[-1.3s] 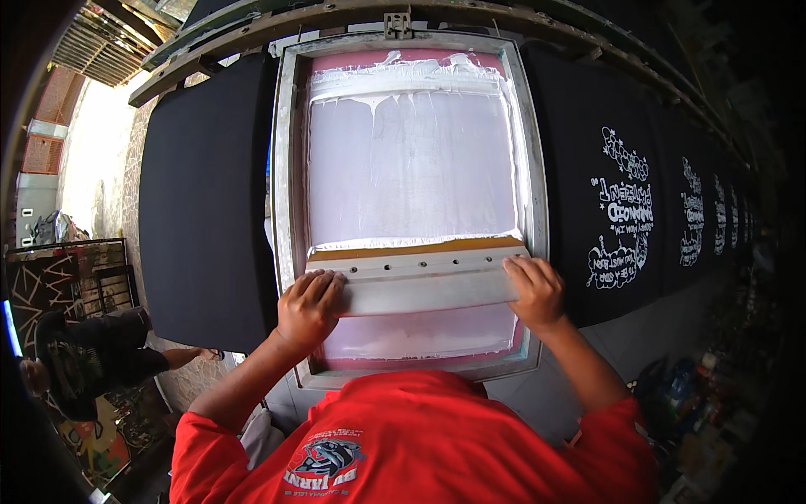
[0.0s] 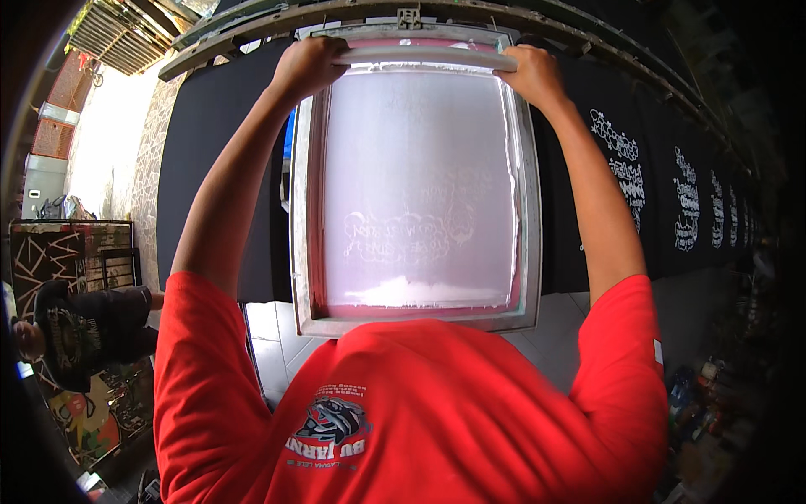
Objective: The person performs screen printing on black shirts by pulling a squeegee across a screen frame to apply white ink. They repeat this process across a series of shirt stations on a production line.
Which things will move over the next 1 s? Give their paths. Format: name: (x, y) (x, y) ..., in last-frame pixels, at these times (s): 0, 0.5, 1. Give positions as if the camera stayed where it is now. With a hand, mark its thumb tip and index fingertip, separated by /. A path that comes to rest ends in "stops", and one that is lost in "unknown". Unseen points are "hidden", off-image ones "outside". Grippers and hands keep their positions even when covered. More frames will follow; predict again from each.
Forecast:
metal-handled squeegee: (423, 58) (430, 255) (422, 313)
left hand: (342, 65)/(346, 52) (332, 268)/(334, 250) (348, 327)/(348, 308)
right hand: (499, 72)/(503, 56) (521, 265)/(521, 243) (505, 312)/(498, 301)

